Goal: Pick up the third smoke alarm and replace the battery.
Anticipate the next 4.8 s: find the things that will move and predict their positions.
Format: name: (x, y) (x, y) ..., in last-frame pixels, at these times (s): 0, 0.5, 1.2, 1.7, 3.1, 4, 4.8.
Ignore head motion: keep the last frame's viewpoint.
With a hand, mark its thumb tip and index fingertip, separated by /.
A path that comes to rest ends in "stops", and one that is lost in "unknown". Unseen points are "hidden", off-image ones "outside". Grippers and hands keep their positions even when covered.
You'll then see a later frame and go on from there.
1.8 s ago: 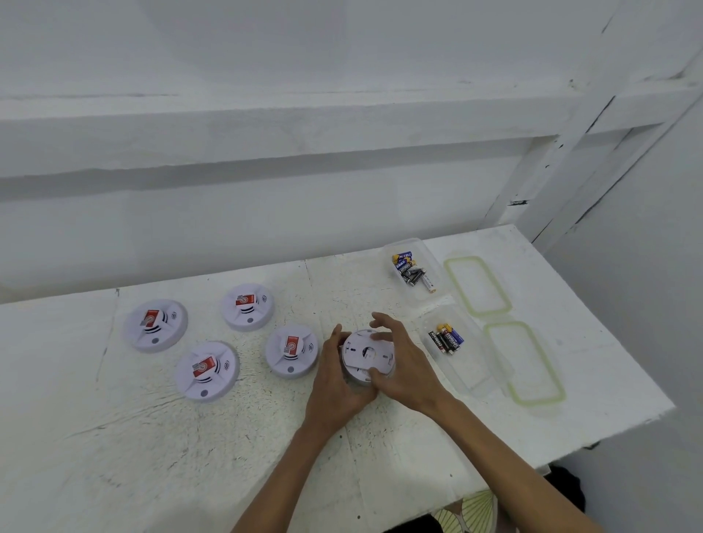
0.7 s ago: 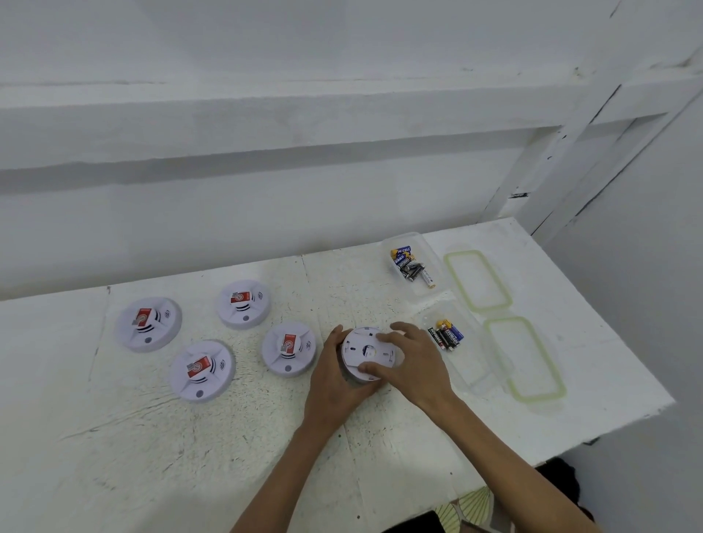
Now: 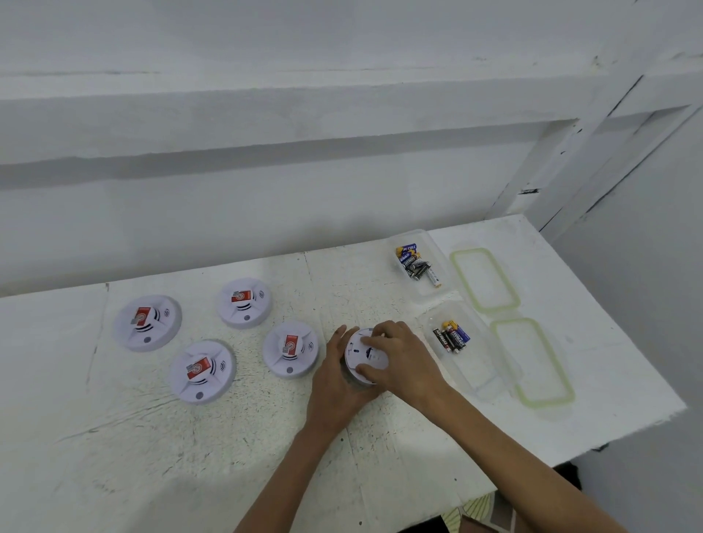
white round smoke alarm: (367, 357) (366, 357) (368, 356) (368, 354) (373, 342) stops
left hand: (389, 381)/(351, 325) (388, 384)/(350, 330) (394, 382)/(353, 320) (391, 383)/(359, 325) (374, 361)/(350, 322) (373, 361)/(351, 323) (352, 346)/(350, 322)
right hand: (358, 364)/(363, 335) (354, 367)/(371, 343) (359, 368)/(376, 336) (356, 364)/(387, 348) (395, 342)/(386, 354) stops

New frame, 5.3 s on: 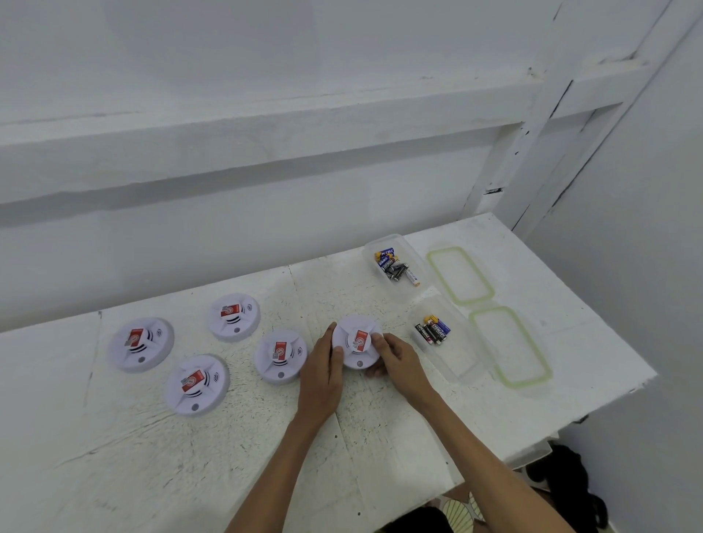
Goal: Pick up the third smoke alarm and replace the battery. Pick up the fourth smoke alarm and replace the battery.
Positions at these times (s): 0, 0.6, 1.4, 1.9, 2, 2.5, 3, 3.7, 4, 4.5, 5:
white round smoke alarm: (358, 342) (358, 341) (358, 342) (358, 342) (358, 342) (358, 341) (347, 320) (310, 297) stops
left hand: (337, 348)/(333, 325) (339, 347)/(334, 326) (338, 347)/(335, 326) (339, 347)/(335, 326) (338, 347)/(334, 326) (339, 346)/(334, 326) (326, 323)/(320, 305) (292, 311)/(289, 317) (280, 311)/(276, 295) (196, 367)/(188, 345) (216, 408)/(170, 368)
right hand: (376, 334)/(367, 346) (375, 335)/(368, 348) (375, 336)/(368, 349) (375, 335)/(367, 349) (375, 336)/(367, 350) (375, 336)/(367, 348) (364, 312)/(355, 325) (325, 303)/(323, 306) (317, 296)/(321, 283) (222, 358)/(213, 341) (216, 407)/(203, 353)

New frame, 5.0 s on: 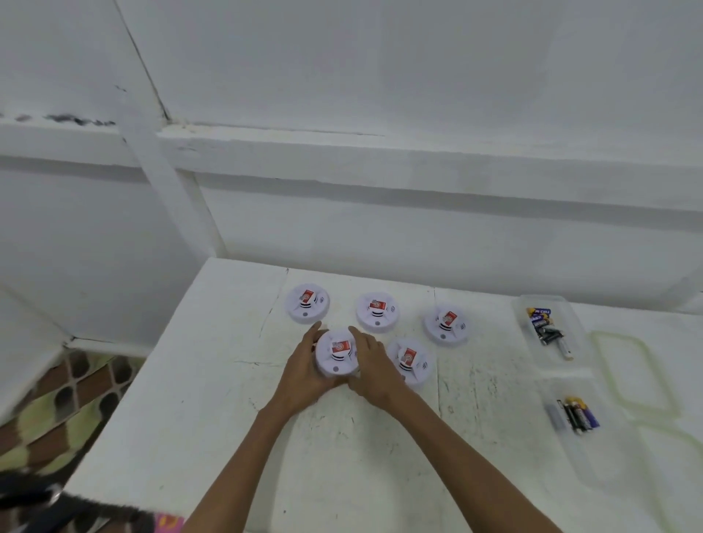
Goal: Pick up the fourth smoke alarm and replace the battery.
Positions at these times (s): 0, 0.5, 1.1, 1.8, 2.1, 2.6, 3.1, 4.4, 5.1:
white round smoke alarm: (337, 353) (417, 371) (519, 414) (531, 359) (525, 352) (511, 352) (493, 341) (459, 356) (462, 363)
white alarm mounting plate: hidden hidden (532, 430) (556, 378) (550, 371) (542, 376) (557, 363) (501, 422) (523, 456)
blue and yellow battery: hidden hidden hidden hidden hidden hidden (484, 329) (455, 345) (460, 352)
blue and yellow battery: hidden hidden hidden hidden hidden hidden (481, 320) (453, 336) (458, 342)
left hand: (347, 378)/(326, 331) (422, 388)/(401, 342) (512, 458)/(507, 374) (525, 400)/(520, 316) (545, 407)/(514, 308) (517, 396)/(502, 313) (510, 384)/(493, 306) (467, 397)/(455, 330) (472, 405)/(456, 334)
right hand: (344, 378)/(349, 330) (424, 390)/(436, 360) (543, 423)/(557, 402) (523, 375)/(553, 344) (518, 365)/(542, 333) (503, 371)/(532, 337) (518, 360)/(543, 329) (500, 408)/(504, 409) (505, 359)/(494, 354)

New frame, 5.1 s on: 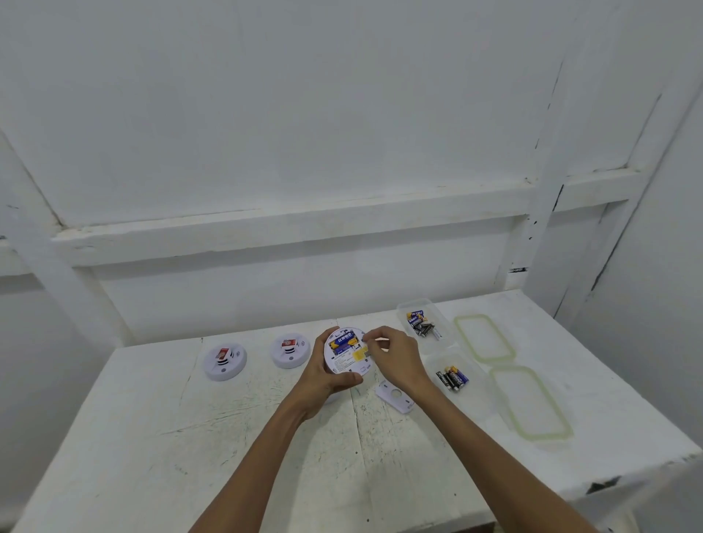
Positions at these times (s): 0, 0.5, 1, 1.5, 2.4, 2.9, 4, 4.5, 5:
white round smoke alarm: (348, 353) (356, 358) (363, 374) (365, 379) (374, 382) (373, 371) (375, 377) (386, 374) (381, 374)
blue and yellow battery: (346, 346) (352, 354) (359, 367) (360, 373) (373, 375) (418, 357) (448, 372) (447, 380) (447, 380)
blue and yellow battery: (343, 340) (349, 347) (356, 360) (358, 365) (368, 367) (369, 356) (372, 361) (388, 361) (382, 358)
left hand: (363, 382)/(342, 335) (369, 389)/(351, 340) (378, 403)/(356, 354) (381, 408)/(358, 359) (374, 403)/(368, 365) (377, 387)/(366, 353) (376, 392)/(369, 358) (392, 391)/(380, 351) (389, 392)/(378, 349)
right hand: (374, 338)/(367, 338) (378, 345)/(366, 346) (370, 357)/(375, 368) (371, 372)/(375, 372) (384, 365)/(387, 366) (426, 357)/(430, 357) (452, 372)/(442, 370) (382, 362)/(387, 352) (372, 358)/(387, 351)

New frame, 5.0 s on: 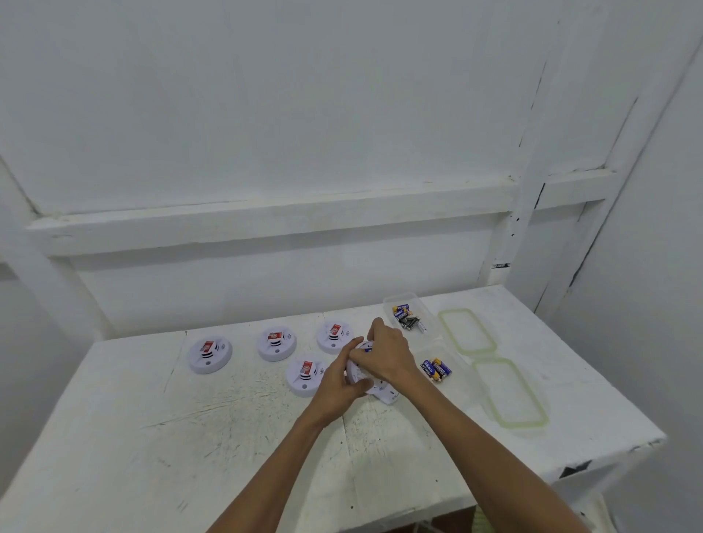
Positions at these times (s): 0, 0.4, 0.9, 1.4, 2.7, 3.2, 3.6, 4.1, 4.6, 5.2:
white round smoke alarm: (366, 365) (362, 365) (359, 364) (356, 370) (361, 381) stops
blue and yellow battery: (367, 349) (364, 349) (360, 347) (427, 338) hidden hidden hidden hidden hidden hidden
black and silver battery: hidden hidden hidden hidden hidden hidden hidden (404, 316) (367, 342) (359, 367)
left hand: (374, 383)/(364, 341) (375, 383)/(363, 339) (365, 374)/(355, 351) (353, 384)/(342, 356) (350, 385)/(344, 370) stops
right hand: (358, 350)/(373, 342) (361, 348)/(364, 336) (356, 347)/(355, 344) (426, 348)/(425, 341) (431, 337)/(426, 336) (417, 322)/(417, 315) (415, 325)/(415, 318) (410, 315)/(411, 318) (373, 342)/(374, 335) (358, 361)/(354, 359)

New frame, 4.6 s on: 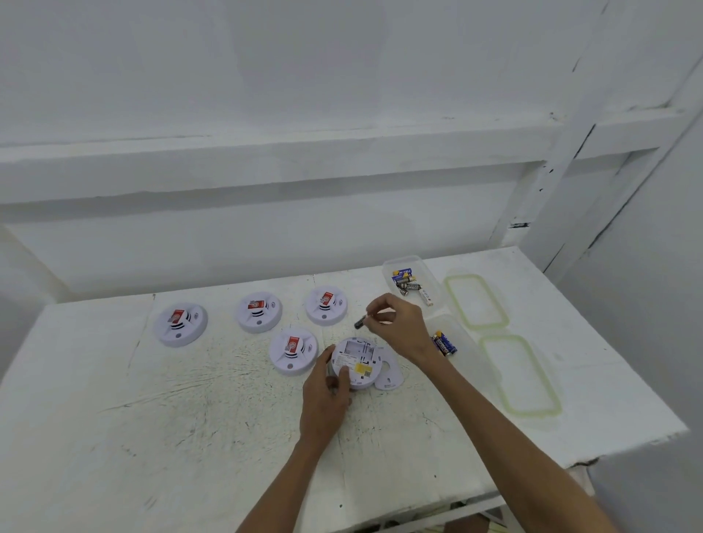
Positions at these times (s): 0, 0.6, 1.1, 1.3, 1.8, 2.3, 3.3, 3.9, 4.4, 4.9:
black and silver battery: (364, 321) (353, 346) hidden hidden hidden (360, 349) stops
black and silver battery: hidden hidden hidden hidden hidden hidden hidden (407, 285) (399, 292) (390, 330)
right hand: (370, 320)/(372, 313) (352, 341)/(347, 337) (344, 342)/(346, 341) (345, 343)/(348, 330) (355, 345)/(346, 333) (407, 291)/(394, 289) (412, 296)/(406, 297) (414, 288)/(412, 298) (412, 286)/(410, 285) (388, 318)/(380, 318)

